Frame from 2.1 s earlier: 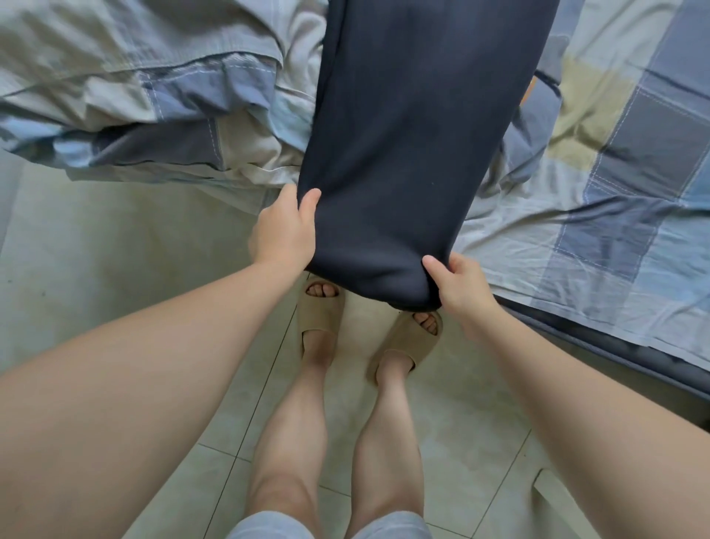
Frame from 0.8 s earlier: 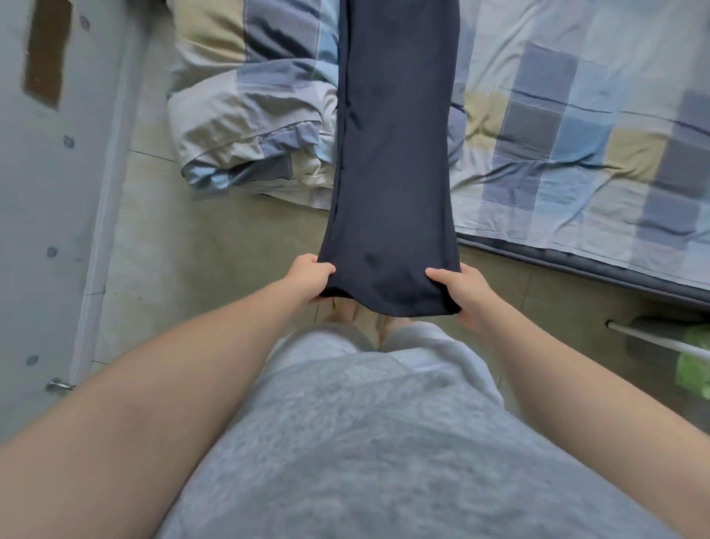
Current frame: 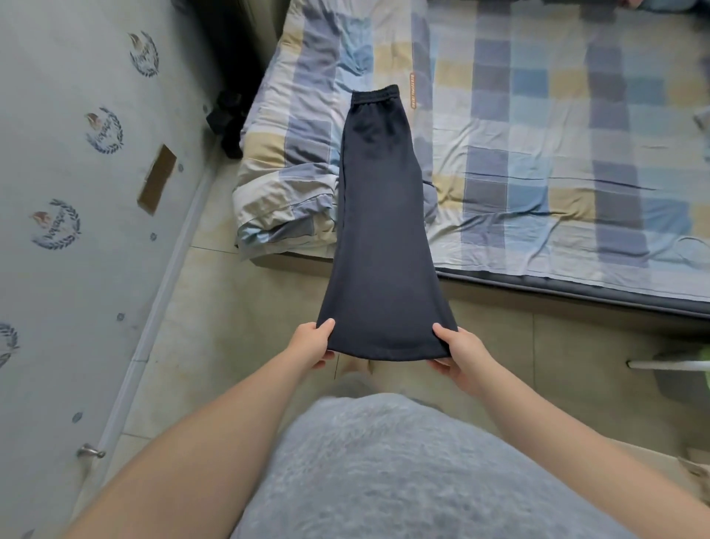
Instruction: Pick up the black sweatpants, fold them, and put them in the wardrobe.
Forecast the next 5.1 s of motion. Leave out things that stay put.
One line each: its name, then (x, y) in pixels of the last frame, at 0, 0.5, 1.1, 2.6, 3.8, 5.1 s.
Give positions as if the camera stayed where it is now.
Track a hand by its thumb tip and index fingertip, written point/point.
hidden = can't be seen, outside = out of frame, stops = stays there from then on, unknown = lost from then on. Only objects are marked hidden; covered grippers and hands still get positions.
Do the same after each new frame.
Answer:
black sweatpants: (384, 228) (385, 291) (382, 191) (380, 176) (380, 186) (386, 132)
left hand: (329, 320)/(332, 331) (324, 399)/(324, 411) (339, 222)/(340, 232) (361, 210)/(361, 222) (345, 238)/(342, 247) (356, 88)/(344, 93)
right hand: (430, 326)/(430, 324) (433, 412)/(431, 412) (440, 230)/(440, 231) (412, 201)/(406, 212) (411, 241)/(412, 247) (413, 97)/(417, 106)

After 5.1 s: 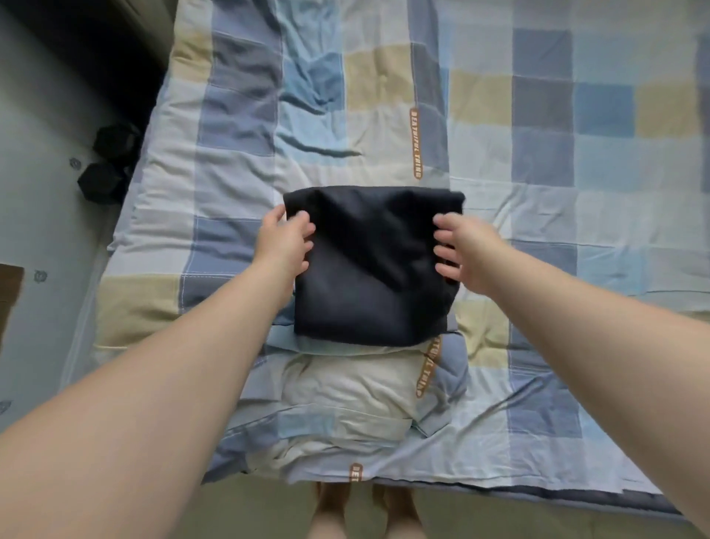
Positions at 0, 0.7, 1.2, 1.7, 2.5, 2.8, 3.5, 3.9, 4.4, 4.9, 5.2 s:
black sweatpants: (374, 264) (370, 266) (369, 289) (370, 296) (366, 537) outside hidden hidden hidden hidden hidden
left hand: (306, 212)/(284, 205) (341, 270)/(309, 269) (320, 316)/(300, 309) (353, 316)/(336, 327) outside/(301, 529) outside unknown
right hand: (430, 219)/(436, 222) (416, 275)/(426, 271) (418, 317)/(431, 317) (403, 303)/(410, 300) outside/(426, 525) outside unknown

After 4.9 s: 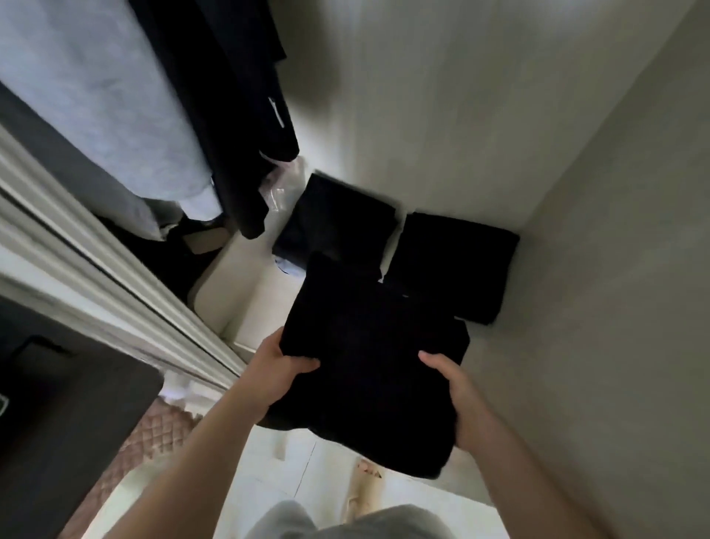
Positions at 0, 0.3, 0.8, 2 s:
black sweatpants: (372, 367) (373, 320) (352, 234) (333, 226)
left hand: (319, 367)/(317, 334) (338, 291)/(335, 293) (327, 214)/(322, 204) (333, 225)/(329, 203)
right hand: (416, 354)/(402, 362) (413, 329)/(407, 329) (380, 240)/(384, 240) (338, 233)/(351, 208)

